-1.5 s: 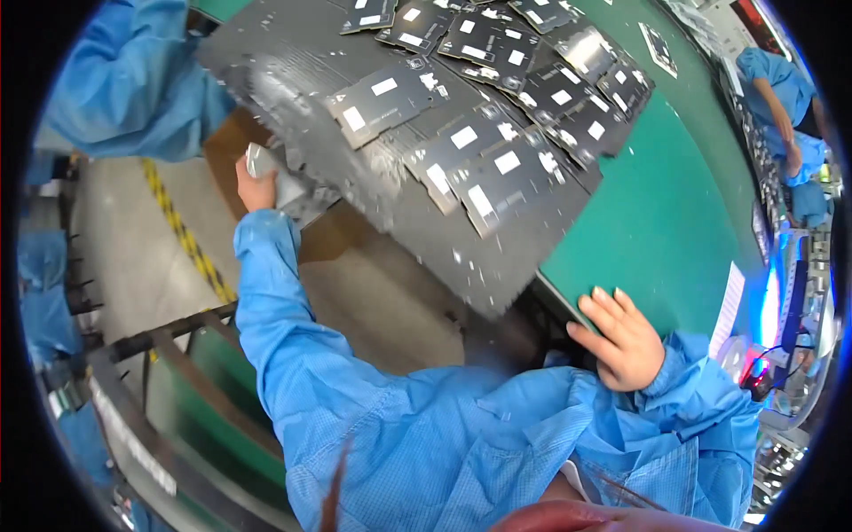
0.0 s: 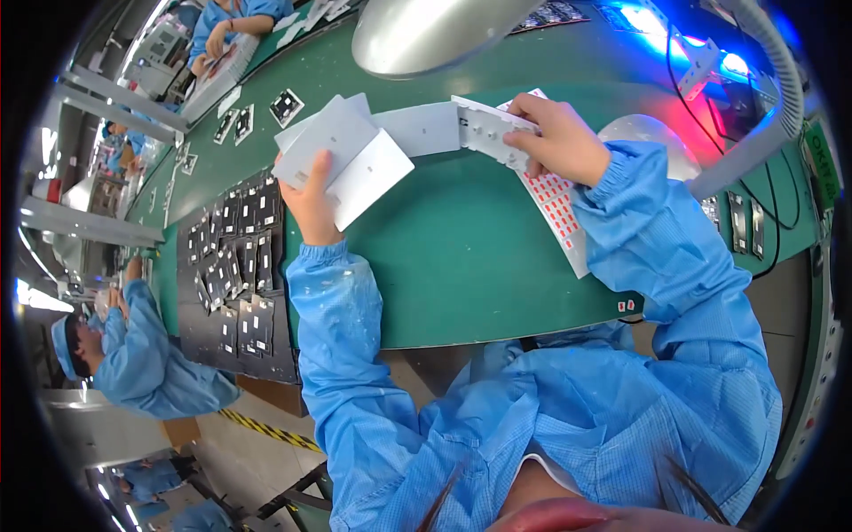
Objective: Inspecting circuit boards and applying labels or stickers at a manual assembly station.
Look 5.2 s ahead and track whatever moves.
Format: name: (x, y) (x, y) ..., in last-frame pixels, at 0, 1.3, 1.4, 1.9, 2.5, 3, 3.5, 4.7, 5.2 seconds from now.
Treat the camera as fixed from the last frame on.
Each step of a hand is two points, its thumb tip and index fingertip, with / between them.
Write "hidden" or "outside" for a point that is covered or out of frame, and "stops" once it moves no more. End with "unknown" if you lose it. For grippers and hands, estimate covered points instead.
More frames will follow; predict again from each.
stack of white cards: (343, 157) (397, 195) stops
white plastic parts tray: (494, 133) (515, 207) stops
black circuit board panel: (549, 16) hidden hidden hidden (543, 40) (498, 65) (556, 25) (563, 41) (565, 39)
left hand: (320, 153)/(292, 140) (348, 176)/(342, 168) (351, 175)/(346, 165) (349, 177)/(341, 163) (352, 168)/(346, 160) (349, 172)/(345, 164) (352, 177)/(353, 169) stops
right hand: (511, 138)/(511, 127) outside (481, 0)/(486, 4) outside (540, 14)/(532, 20) (534, 45)/(522, 49) (556, 52)/(545, 44) (576, 67)/(562, 67) (582, 67)/(569, 74)

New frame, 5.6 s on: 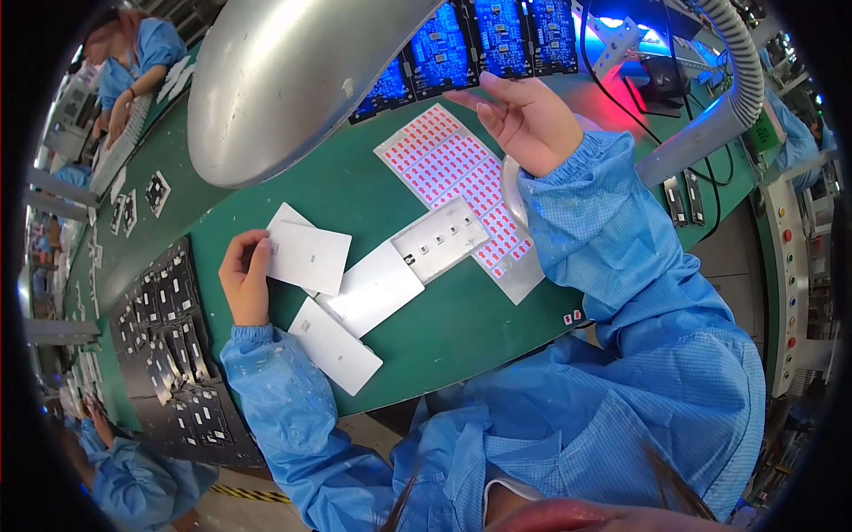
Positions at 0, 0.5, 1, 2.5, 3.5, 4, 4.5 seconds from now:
black circuit board panel: (469, 47) (459, 55) (451, 63) (390, 132) (371, 249) (373, 250) (403, 207)
left hand: (263, 243)/(264, 236) (264, 243)/(265, 236) (264, 243)/(265, 236) (351, 236)/(336, 208) (302, 262)/(273, 249) (313, 263)/(283, 250) (187, 267)/(188, 266)
right hand: (488, 72)/(474, 83) (479, 80)/(462, 95) (473, 81)/(453, 100) (450, 186)/(413, 158) (491, 217)/(467, 174) (497, 208)/(473, 174) (499, 209)/(490, 201)

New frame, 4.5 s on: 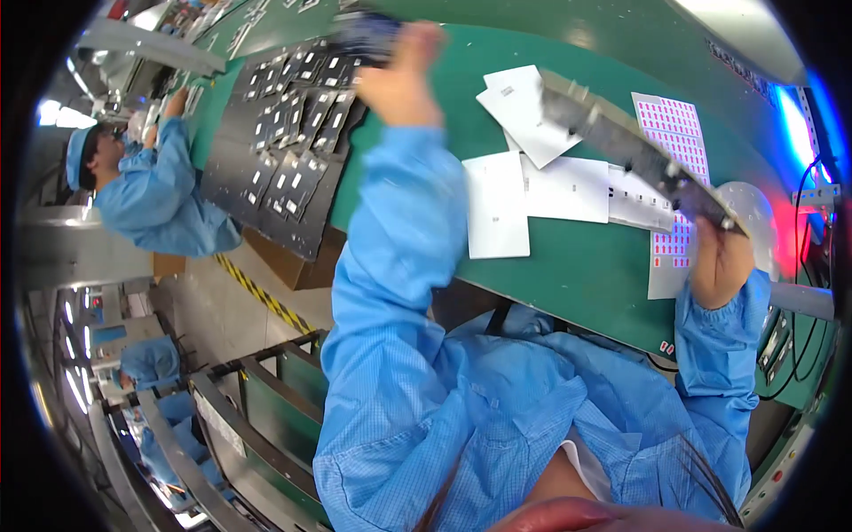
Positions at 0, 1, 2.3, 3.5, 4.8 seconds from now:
black circuit board panel: (639, 153) (614, 200) (620, 215) (623, 224) (667, 189)
left hand: (422, 40)/(421, 40) (266, 115)/(231, 112) (258, 100)/(234, 108) (268, 119)/(242, 119) (643, 195)/(643, 163)
right hand: (700, 220)/(700, 208) (683, 236)/(681, 215) (654, 234)/(653, 209) (657, 231)/(652, 202) (691, 236)/(680, 184)

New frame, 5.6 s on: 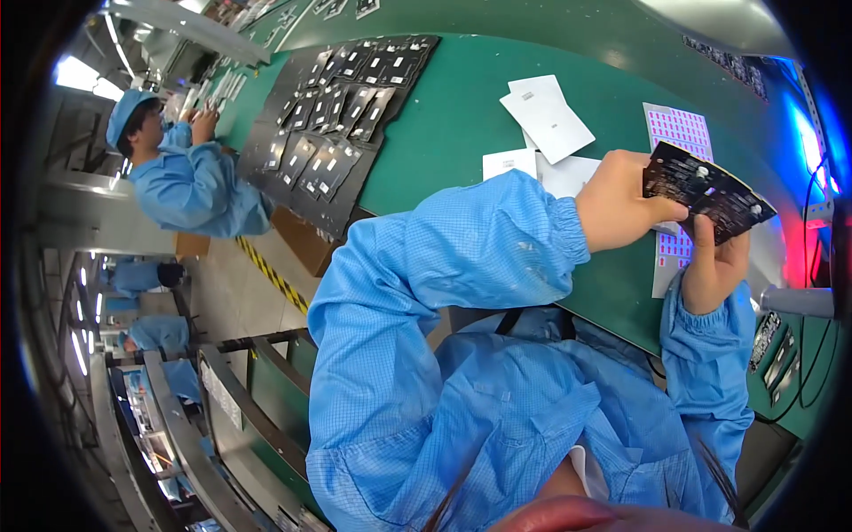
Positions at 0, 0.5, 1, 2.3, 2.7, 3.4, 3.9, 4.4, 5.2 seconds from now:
black circuit board panel: (708, 193) (696, 223) (684, 221) (533, 98) (254, 111) (273, 97) (276, 69) (361, 11) hidden
black circuit board panel: (726, 65) (726, 65) (726, 65) (726, 65) (726, 65) (726, 65) (726, 65) (726, 65) (662, 41)
single black circuit board: hidden (303, 88) (264, 156) (241, 159) hidden hidden hidden hidden hidden
left hand: (673, 203)/(678, 180) (301, 113)/(303, 109) (251, 164)/(244, 157) (524, 196)/(541, 136) (260, 101)/(266, 116) (279, 87)/(277, 105) (284, 76)/(267, 83) (358, 20)/(352, 18) (662, 39)/outside
right hand: (701, 218)/(716, 191) (676, 235)/(681, 209) (668, 235)/(674, 215) (595, 290)/(588, 263) (621, 326)/(607, 303) (627, 329)/(612, 318) (625, 328)/(615, 320) (627, 313)/(610, 298) (609, 313)/(598, 286)

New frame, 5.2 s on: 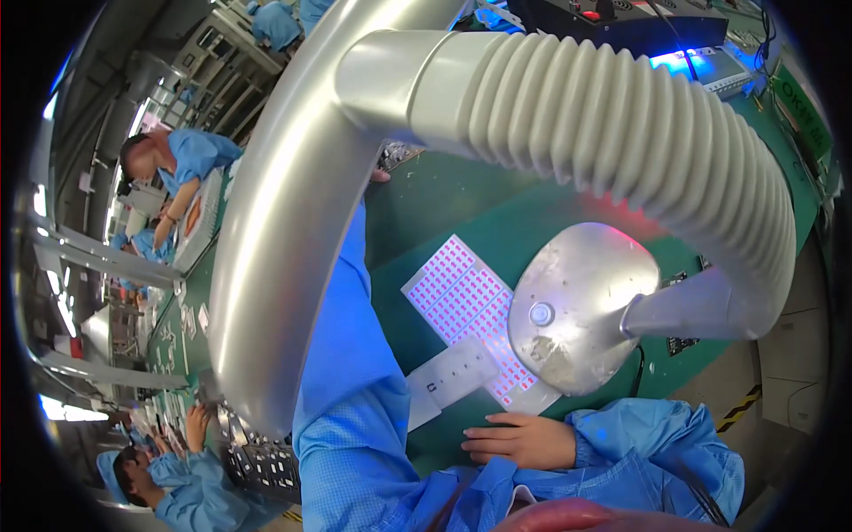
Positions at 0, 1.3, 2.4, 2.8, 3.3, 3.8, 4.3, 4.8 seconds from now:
black circuit board panel: (398, 156) (395, 227) (356, 342) (357, 326) (382, 322) (410, 328) (410, 335) (439, 364)
left hand: (390, 165)/(368, 114) (360, 342)/(268, 309) (356, 365)/(347, 339) (360, 372)/(350, 349) (374, 371)/(371, 353) (378, 369)/(367, 362) (380, 371)/(368, 363) (390, 386)/(371, 374)
right hand: (502, 461)/(477, 454) (446, 227)/(437, 215) (424, 301)/(402, 279) (483, 235)/(450, 227) (497, 213)/(453, 226) (507, 210)/(487, 239) (493, 224)/(484, 252) (495, 222)/(483, 246)

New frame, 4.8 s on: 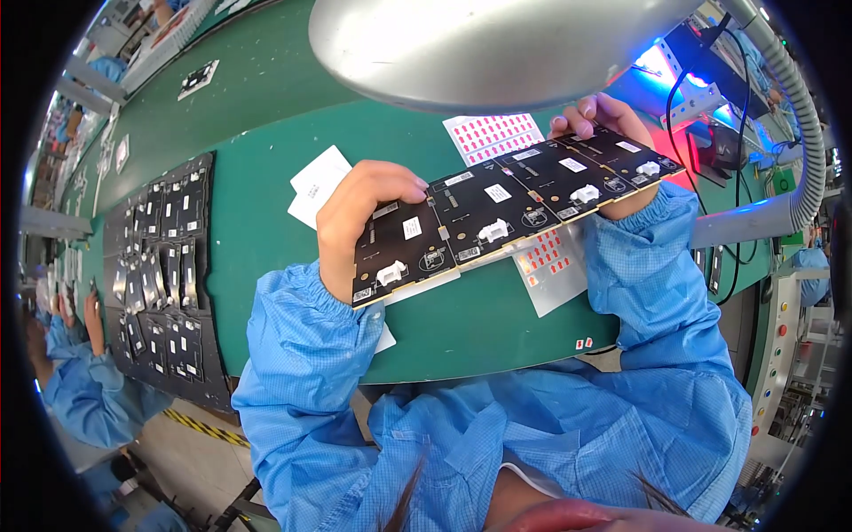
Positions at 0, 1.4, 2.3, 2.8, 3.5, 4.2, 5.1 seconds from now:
black circuit board panel: (513, 206) (499, 191) (472, 114) (477, 178) (531, 128) (430, 208) (430, 216)
single black circuit board: hidden hidden hidden (137, 216) (101, 324) (94, 401) hidden
left hand: (423, 223)/(415, 193) (412, 207)/(409, 187) (407, 172)/(392, 143) (179, 216)/(178, 198) (110, 324)/(105, 339) (376, 348)/(379, 276) (100, 229)/(89, 229)
right hand: (606, 101)/(592, 112) (597, 103)/(593, 119) (607, 123)/(591, 98) (570, 191)/(553, 167) (605, 139)/(590, 120) (577, 217)/(547, 181) (462, 240)/(447, 227)

